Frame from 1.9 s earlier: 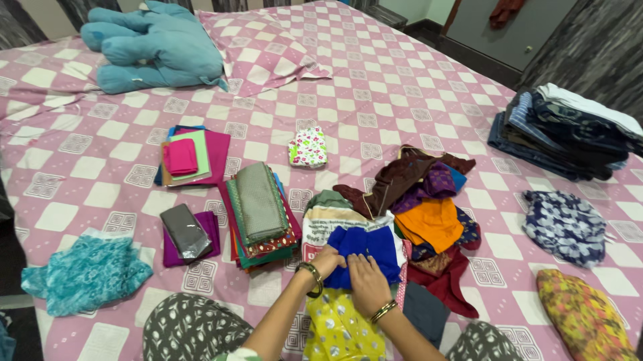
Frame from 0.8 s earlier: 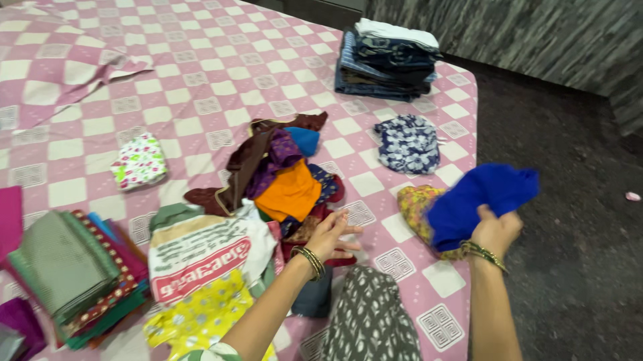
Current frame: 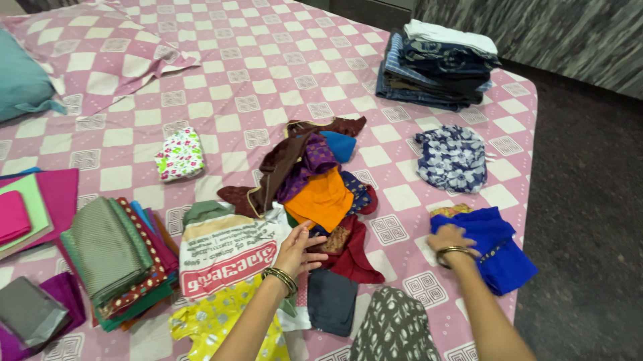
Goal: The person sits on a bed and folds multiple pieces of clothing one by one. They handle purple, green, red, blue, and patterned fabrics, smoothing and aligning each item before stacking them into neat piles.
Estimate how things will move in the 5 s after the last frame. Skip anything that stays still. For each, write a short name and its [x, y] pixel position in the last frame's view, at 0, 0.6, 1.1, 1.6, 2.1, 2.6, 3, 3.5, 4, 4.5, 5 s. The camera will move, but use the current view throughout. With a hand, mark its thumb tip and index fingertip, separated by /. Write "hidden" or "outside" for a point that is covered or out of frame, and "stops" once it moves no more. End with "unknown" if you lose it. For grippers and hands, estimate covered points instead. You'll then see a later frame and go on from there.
royal blue blouse: [486, 247] [482, 263] stops
purple patterned blouse: [309, 163] [307, 180] [239, 271] [258, 267] [258, 213] [269, 244] [263, 240] [276, 256] [274, 263] [248, 269] [235, 262]
left hand: [304, 229]/[310, 224] [236, 253]/[257, 251] [246, 279]/[255, 279] [179, 279]/[201, 254] [175, 239]/[202, 237] [169, 260]/[212, 251] [188, 278]/[230, 261] [197, 299]/[177, 266] [207, 312]/[217, 297] [110, 285]/[119, 277] [87, 280]/[96, 275]
right hand: [425, 233]/[447, 224] [303, 189]/[302, 174] [268, 279]/[263, 279] [297, 249]/[289, 233] [345, 204]/[344, 200] [269, 275]/[272, 284] [244, 285]/[233, 283] [283, 273]/[262, 267] [286, 291]/[274, 273] [270, 304]/[276, 235] [252, 284]/[257, 256]

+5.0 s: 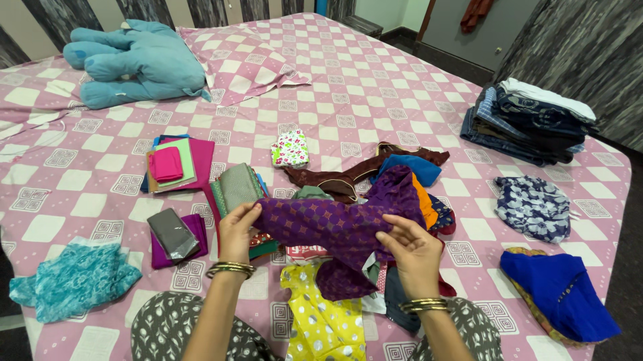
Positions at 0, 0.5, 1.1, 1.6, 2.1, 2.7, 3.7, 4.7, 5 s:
purple patterned blouse: [347, 229] [374, 227] [324, 203] [322, 201] [348, 225] [338, 266] [326, 237] [342, 257] [346, 263]
left hand: [258, 207]/[263, 205] [340, 241]/[338, 221] [233, 200]/[233, 195] [244, 202]/[244, 197] [350, 236]/[342, 214] [372, 235]/[379, 228] [319, 225]/[324, 215] [327, 247]/[315, 211] [284, 232]/[274, 222]
right hand: [381, 237]/[387, 217] [343, 235]/[344, 224] [378, 239]/[424, 220] [366, 224]/[380, 223] [375, 191]/[386, 201] [364, 223]/[364, 215] [422, 222]/[420, 218] [418, 213]/[415, 205] [446, 214]/[444, 207]

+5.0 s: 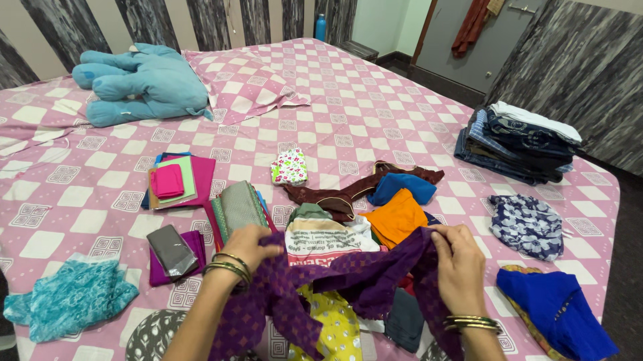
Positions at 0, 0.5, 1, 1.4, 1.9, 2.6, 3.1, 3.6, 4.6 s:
purple patterned blouse: [342, 281] [359, 272] [351, 293] [343, 290] [338, 297] [357, 265] [336, 234] [364, 179] [329, 267]
left hand: [281, 251]/[271, 241] [266, 181]/[254, 181] [359, 224]/[354, 227] [353, 214]/[349, 211] [354, 235]/[368, 222] [311, 252]/[310, 239] [293, 193]/[294, 182] [305, 150]/[303, 134] [316, 262]/[302, 257]
right hand: [437, 232]/[435, 226] [446, 201]/[458, 206] [370, 228]/[369, 234] [371, 235]/[372, 245] [367, 233]/[381, 237] [395, 219]/[404, 217] [411, 221]/[418, 218] [424, 167]/[431, 162] [346, 324]/[336, 307]

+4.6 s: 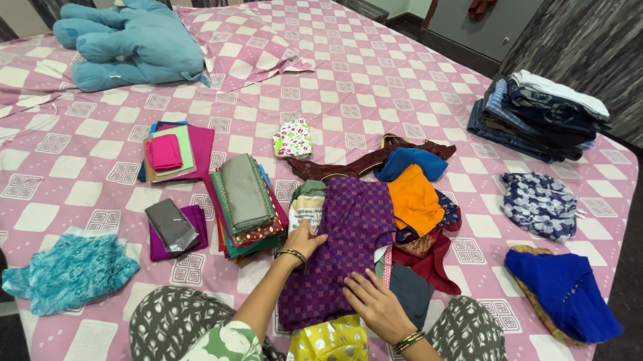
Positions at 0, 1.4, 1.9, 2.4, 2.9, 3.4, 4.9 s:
purple patterned blouse: [340, 246] [364, 218] [355, 242] [353, 251] [349, 269] [360, 280] [574, 295]
left hand: [325, 239]/[310, 234] [324, 243]/[332, 232] [325, 247]/[312, 235] [352, 276]/[345, 275] [343, 246]/[331, 245] [305, 229]/[339, 256] [485, 256]/[473, 246]
right hand: [358, 305]/[348, 288] [399, 244]/[398, 250] [362, 296]/[379, 300] [380, 254]/[391, 244] [353, 288]/[346, 252] [371, 261]/[368, 259] [525, 279]/[554, 265]

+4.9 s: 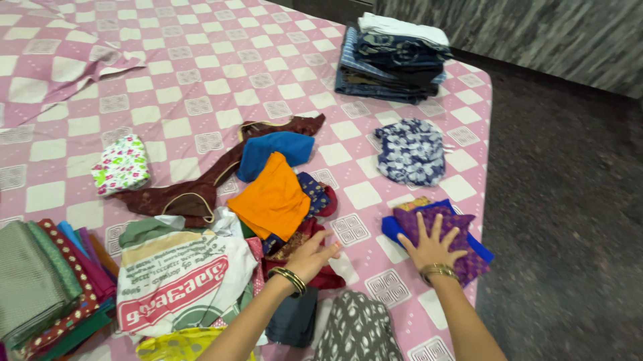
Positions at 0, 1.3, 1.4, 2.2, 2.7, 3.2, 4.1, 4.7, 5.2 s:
purple patterned blouse: [442, 239] [385, 249] stops
orange blouse: [271, 199] [163, 263] [147, 278] [436, 243] [443, 236] [426, 231] [424, 245] stops
dark green blouse: hidden [266, 202] [266, 202] [266, 202] [266, 202] [266, 202] [278, 217] [201, 265] [152, 334]
left hand: [339, 246]/[333, 233] [152, 258]/[176, 243] [129, 273]/[161, 252] [352, 282]/[354, 243] [319, 261]/[320, 236] [239, 276]/[233, 249] [203, 257]/[223, 245] [86, 291]/[112, 273] [60, 321]/[61, 296]
right hand: [398, 240]/[421, 215] [181, 312]/[166, 276] [160, 330]/[160, 294] [476, 251]/[456, 220] [384, 230]/[412, 212] [364, 219]/[384, 207] [284, 218]/[273, 215] [236, 272]/[247, 255] [103, 320]/[100, 297]

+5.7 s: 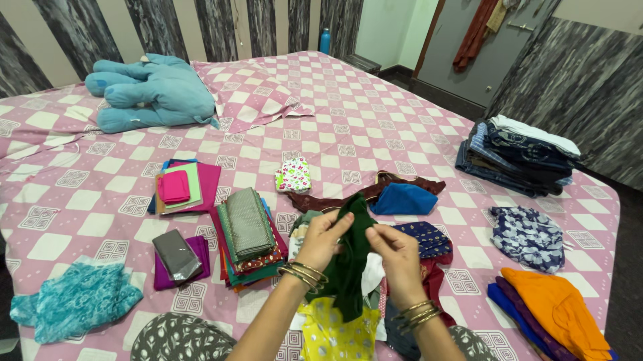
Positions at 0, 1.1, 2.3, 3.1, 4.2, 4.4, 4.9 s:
dark green blouse: [348, 256] [341, 244] [359, 251] [357, 260] [370, 272] [379, 263] [347, 231]
left hand: [351, 216]/[359, 221] [285, 162]/[278, 165] [295, 182]/[301, 181] [362, 229]/[374, 203] [351, 242]/[351, 218] [339, 237]/[336, 230] [327, 195]/[321, 188]
right hand: [370, 232]/[364, 227] [445, 209]/[454, 204] [410, 210]/[408, 220] [379, 214]/[379, 223] [389, 212]/[399, 210] [407, 206]/[416, 202] [418, 208]/[424, 206]

